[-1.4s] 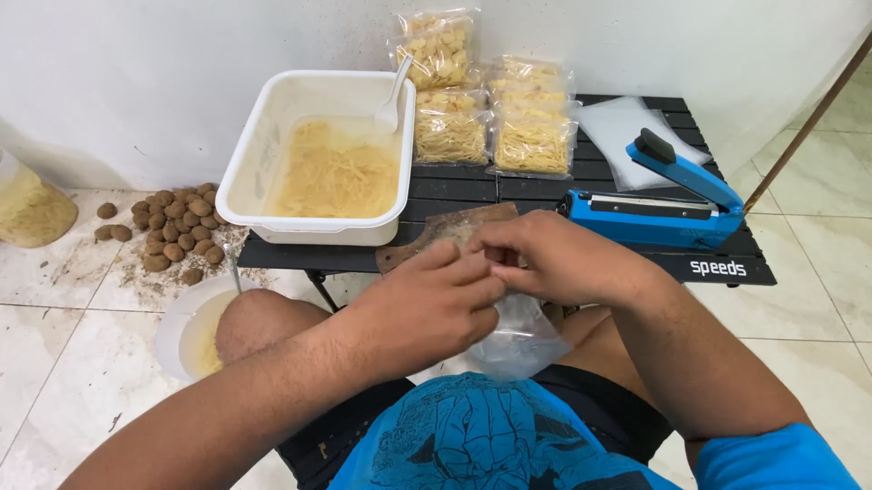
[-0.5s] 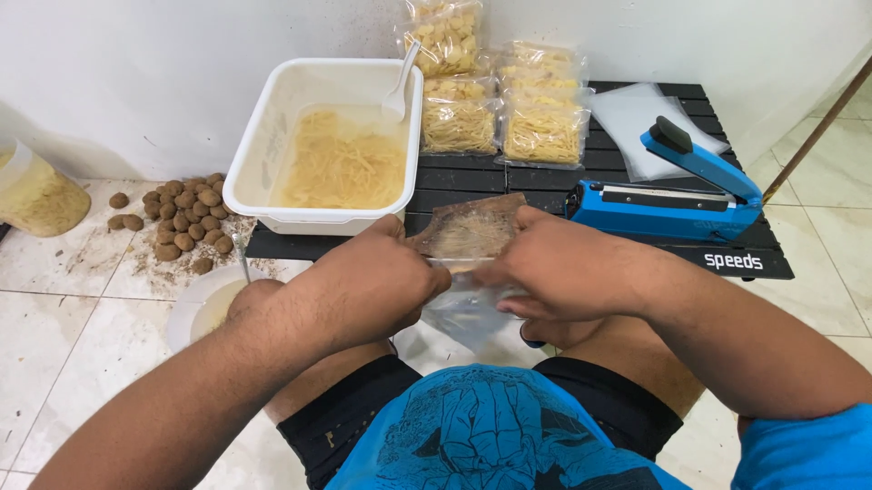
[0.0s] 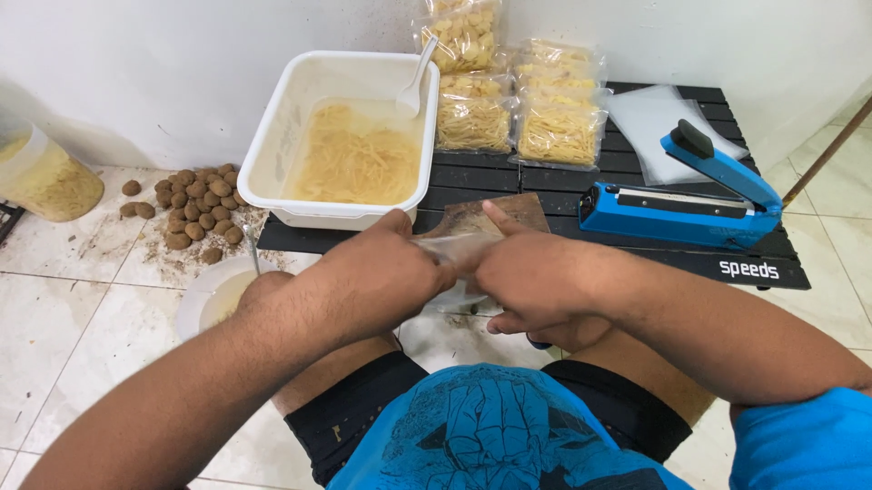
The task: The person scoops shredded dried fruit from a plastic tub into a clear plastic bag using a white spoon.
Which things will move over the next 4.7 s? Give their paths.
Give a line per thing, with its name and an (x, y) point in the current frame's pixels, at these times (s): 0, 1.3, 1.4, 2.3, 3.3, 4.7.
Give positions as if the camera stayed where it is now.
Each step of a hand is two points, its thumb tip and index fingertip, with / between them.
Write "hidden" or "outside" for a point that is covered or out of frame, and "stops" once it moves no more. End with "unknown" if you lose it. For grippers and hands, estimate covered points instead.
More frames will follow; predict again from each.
clear plastic bag: (455, 272) (402, 263) (395, 264) (365, 243) (360, 241) (382, 243)
white plastic spoon: (414, 83) (414, 83) (414, 83) (414, 83) (415, 65) (363, 115)
left hand: (410, 287)/(418, 282) (395, 296)/(390, 295) (385, 294)/(379, 291) (340, 266)/(336, 258) (340, 265)/(338, 262) (355, 268)/(349, 262)
right hand: (490, 327)/(500, 298) (442, 305)/(413, 260) (428, 285)/(401, 243) (328, 146)/(335, 143) (366, 118)/(365, 126) (366, 91)/(350, 93)

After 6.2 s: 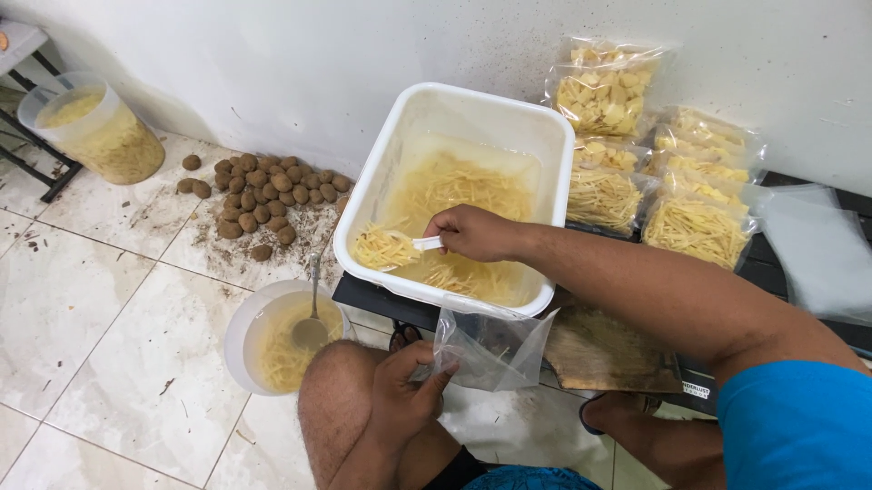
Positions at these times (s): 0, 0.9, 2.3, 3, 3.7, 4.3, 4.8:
clear plastic bag: (493, 347) (472, 338) (473, 336) (461, 333) (500, 326) (525, 307) (524, 319)
white plastic spoon: (416, 245) (450, 235) (437, 256) (496, 218) (488, 282) (536, 268) (534, 309)
left hand: (455, 372)/(450, 368) (445, 362)/(443, 358) (445, 361)/(442, 357) (431, 349)/(429, 343) (455, 331)/(457, 312) (476, 314)/(478, 276) (476, 315)/(473, 271)
right hand: (450, 239)/(431, 248) (486, 234)/(469, 238) (468, 258)/(448, 263) (545, 212)/(517, 221) (524, 257)/(506, 262) (614, 232)/(609, 238) (575, 280)/(579, 281)

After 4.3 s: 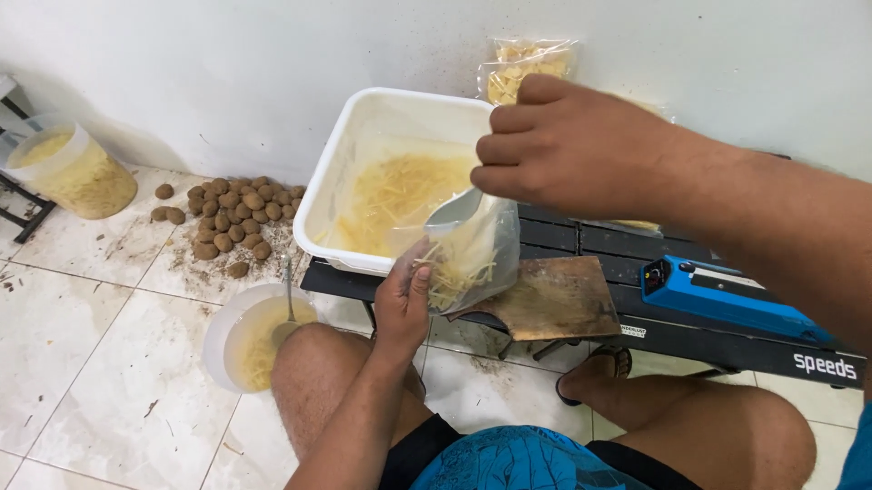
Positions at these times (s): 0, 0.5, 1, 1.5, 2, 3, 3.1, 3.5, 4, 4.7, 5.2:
clear plastic bag: (466, 259) (468, 270) (470, 279) (474, 274) (477, 274) (501, 277) (499, 275) (487, 273) (479, 273) (486, 261) (483, 264)
white plastic spoon: (456, 210) (462, 248) (460, 266) (465, 248) (471, 249) (509, 263) (514, 268) (504, 260) (472, 150) (457, 166) (427, 224)
left hand: (423, 268)/(425, 237) (424, 269)/(421, 234) (426, 269)/(449, 236) (422, 269)/(445, 237) (430, 269)/(447, 243) (443, 261)/(465, 230) (442, 262)/(467, 231) (437, 268)/(461, 237) (429, 286)/(446, 266) (435, 279)/(459, 262) (437, 279)/(458, 263)
right hand: (507, 168)/(504, 172) (491, 218)/(493, 217) (481, 240)/(485, 243) (506, 213)/(501, 211) (529, 220)/(506, 215) (544, 233)/(544, 239) (552, 235)/(557, 237) (526, 235)/(526, 240) (508, 128)/(500, 129) (482, 138)/(472, 149) (450, 203)/(441, 211)

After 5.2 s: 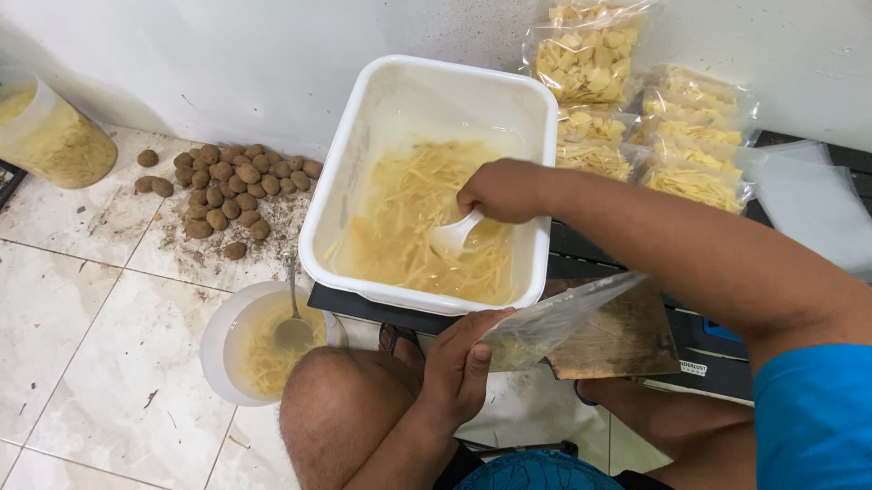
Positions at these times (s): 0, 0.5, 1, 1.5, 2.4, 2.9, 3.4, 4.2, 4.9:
clear plastic bag: (548, 323) (539, 326) (537, 328) (534, 328) (543, 343) (540, 343) (566, 344) (577, 286) (556, 287)
white plastic spoon: (456, 233) (399, 252) (393, 244) (430, 225) (452, 274) (447, 256) (478, 212) (520, 182) (526, 170)
left hand: (491, 344)/(512, 313) (494, 347)/(513, 314) (486, 344)/(509, 314) (472, 346)/(505, 311) (476, 350)/(511, 326) (472, 350)/(508, 330) (503, 324)/(510, 314) (562, 276)/(567, 283) (548, 276)/(543, 273)
right hand: (486, 209)/(474, 217) (421, 242)/(414, 249) (426, 233)/(413, 242) (465, 217)/(452, 223) (485, 274)/(467, 274) (486, 255)/(465, 257) (520, 213)/(499, 214) (559, 181)/(538, 183) (566, 168)/(544, 171)

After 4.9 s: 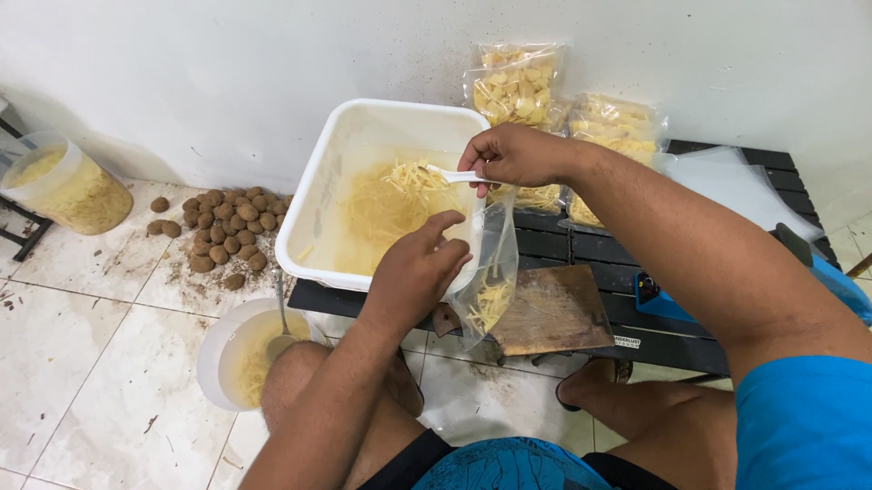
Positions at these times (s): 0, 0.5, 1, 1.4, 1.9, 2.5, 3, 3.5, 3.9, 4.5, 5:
clear plastic bag: (488, 272) (487, 273) (493, 277) (485, 276) (478, 285) (487, 275) (525, 255) (514, 269) (503, 294) (530, 298) (502, 260)
white plastic spoon: (452, 176) (451, 172) (464, 155) (473, 170) (481, 192) (512, 197) (533, 206) (528, 238) (512, 279) (527, 285) (513, 158)
left hand: (466, 253)/(463, 252) (461, 263)/(456, 248) (465, 257)/(461, 259) (463, 257)/(453, 247) (450, 248)/(441, 243) (469, 233)/(455, 233) (521, 216)/(505, 214) (519, 240)/(504, 239) (522, 267)/(510, 264) (491, 347)/(465, 302) (459, 322)/(459, 308)
right hand: (484, 171)/(469, 176) (482, 166)/(468, 171) (499, 150)/(483, 153) (509, 166)/(489, 169) (519, 185)/(499, 189) (552, 179)/(529, 187) (571, 187)/(553, 204) (565, 202)/(554, 206) (529, 254)/(537, 258) (556, 265)/(564, 264) (581, 121)/(573, 111)

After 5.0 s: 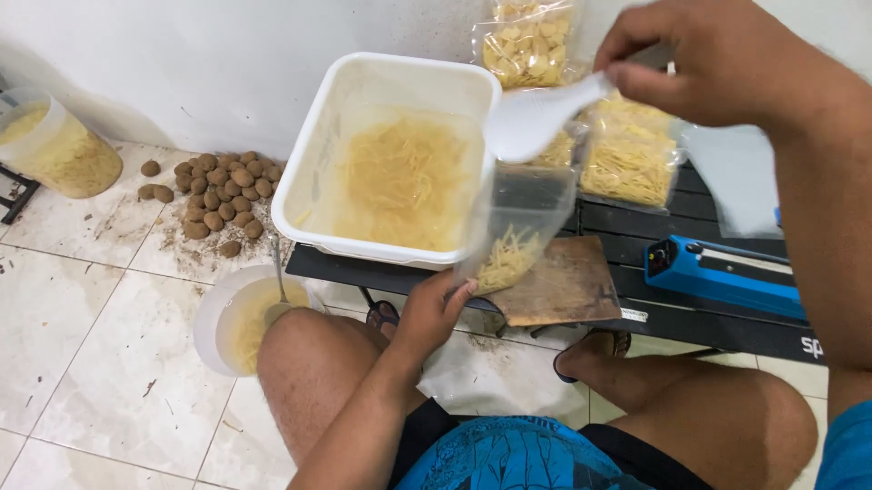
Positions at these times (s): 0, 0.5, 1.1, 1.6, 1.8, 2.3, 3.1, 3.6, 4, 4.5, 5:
clear plastic bag: (518, 229) (549, 251) (533, 223) (519, 258) (512, 261) (362, 130) (356, 103) (336, 100) (324, 96) (328, 91) (311, 93)
white plastic spoon: (540, 117) (328, 209) (452, 107) (423, 178) (421, 186) (437, 99) (449, 39) outside (388, 22) outside outside
left hand: (472, 289)/(471, 276) (467, 305)/(489, 263) (477, 285)/(482, 278) (471, 305)/(484, 280) (447, 324)/(462, 295) (309, 178)/(336, 158) (324, 180)/(324, 177) (297, 167)/(285, 146) (301, 163)/(286, 147) (309, 148)/(295, 141) (279, 157)/(283, 142)
right hand: (618, 78)/(609, 67) (347, 175)/(352, 182) (475, 91)/(478, 89) (456, 157)/(446, 168) (463, 158)/(449, 166) (467, 123)/(439, 146) (424, 103)/(429, 105) (434, 22)/(426, 21) (409, 49)/(410, 28) outside/(405, 14) outside/(388, 11)

